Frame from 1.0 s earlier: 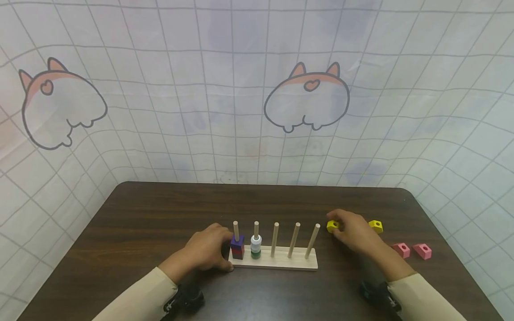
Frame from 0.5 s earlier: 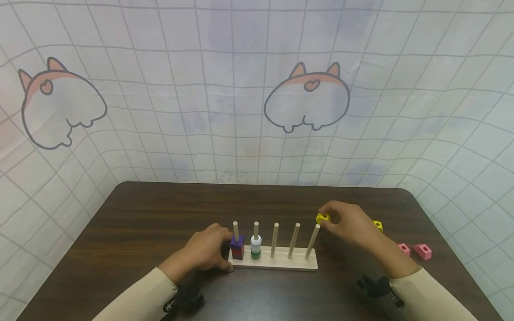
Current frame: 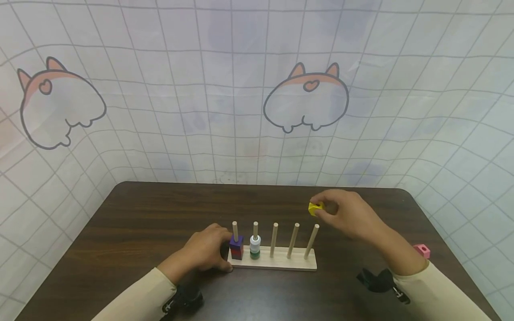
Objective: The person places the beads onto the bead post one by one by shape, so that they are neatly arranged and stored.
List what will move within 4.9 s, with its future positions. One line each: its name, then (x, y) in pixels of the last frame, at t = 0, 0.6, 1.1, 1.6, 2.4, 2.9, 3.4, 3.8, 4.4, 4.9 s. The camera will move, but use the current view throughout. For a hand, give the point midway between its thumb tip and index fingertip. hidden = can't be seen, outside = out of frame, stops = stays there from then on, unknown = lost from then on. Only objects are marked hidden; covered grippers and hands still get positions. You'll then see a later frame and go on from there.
yellow hexagonal bead: (316, 209) (297, 209) (281, 215) (275, 223) (274, 236) (273, 247) (272, 253) stops
right hand: (310, 208) (292, 209) (278, 214) (271, 221) (276, 219) (284, 226) (282, 231) (284, 245) (315, 267) (346, 236)

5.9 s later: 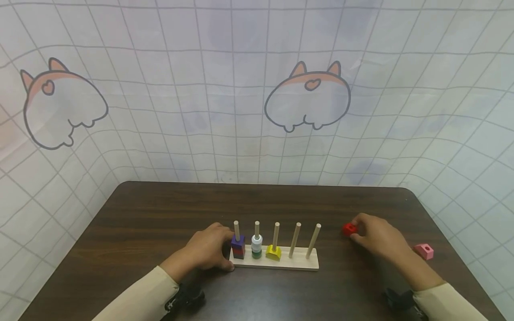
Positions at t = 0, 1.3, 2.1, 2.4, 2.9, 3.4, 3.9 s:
red hexagonal bead: (350, 229) (317, 207) (294, 210) (287, 213) (278, 217) (277, 222) (277, 227)
right hand: (348, 229) (318, 208) (297, 211) (290, 213) (281, 218) (279, 220) (279, 222)

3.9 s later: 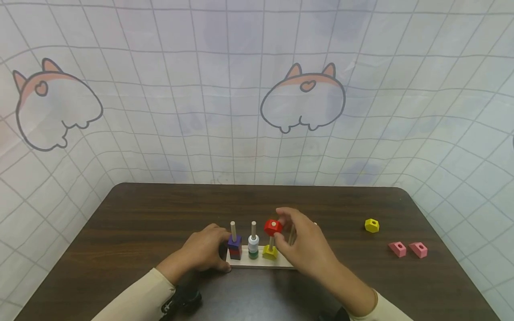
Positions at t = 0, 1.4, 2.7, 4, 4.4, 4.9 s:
red hexagonal bead: (273, 227) (271, 247) stops
right hand: (276, 222) (280, 240) (319, 261) (364, 219) (365, 222) (359, 218)

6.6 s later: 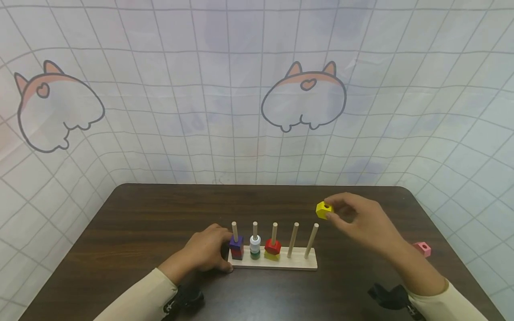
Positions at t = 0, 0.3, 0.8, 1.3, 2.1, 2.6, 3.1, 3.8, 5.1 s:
yellow hexagonal bead: (324, 210) (313, 210) (296, 214) (280, 217) (275, 224) (273, 236) stops
right hand: (324, 210) (313, 210) (297, 214) (282, 216) (275, 219) (279, 220) (282, 225) (299, 259) (389, 241)

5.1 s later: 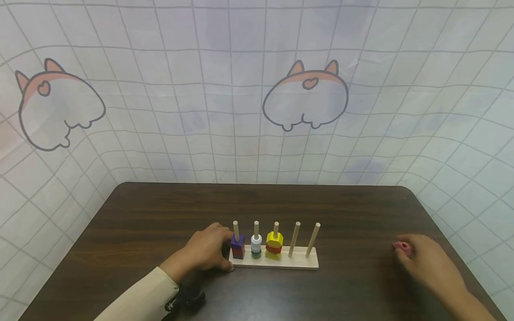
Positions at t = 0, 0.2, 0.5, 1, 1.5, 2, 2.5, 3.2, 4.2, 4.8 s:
pink rectangular bead: (402, 248) (402, 247) (394, 244) (392, 244) (367, 239) (344, 228) (332, 217) (316, 214) (297, 225) (294, 236)
right hand: (390, 241) (390, 243) (385, 242) (384, 240) (363, 237) (342, 226) (332, 218) (318, 216) (299, 225) (297, 229)

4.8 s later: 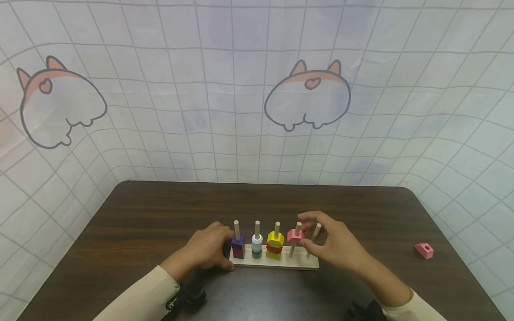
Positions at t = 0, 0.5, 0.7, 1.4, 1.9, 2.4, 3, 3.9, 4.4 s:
pink rectangular bead: (295, 236) (293, 247) (292, 250) stops
pink rectangular bead: (424, 251) (424, 251) (424, 251) (424, 251) (424, 251) (424, 251) (420, 249) (414, 246) (379, 236)
right hand: (298, 229) (296, 242) (295, 244) (292, 247) (311, 241) (358, 232) (410, 231) (408, 239) (376, 233)

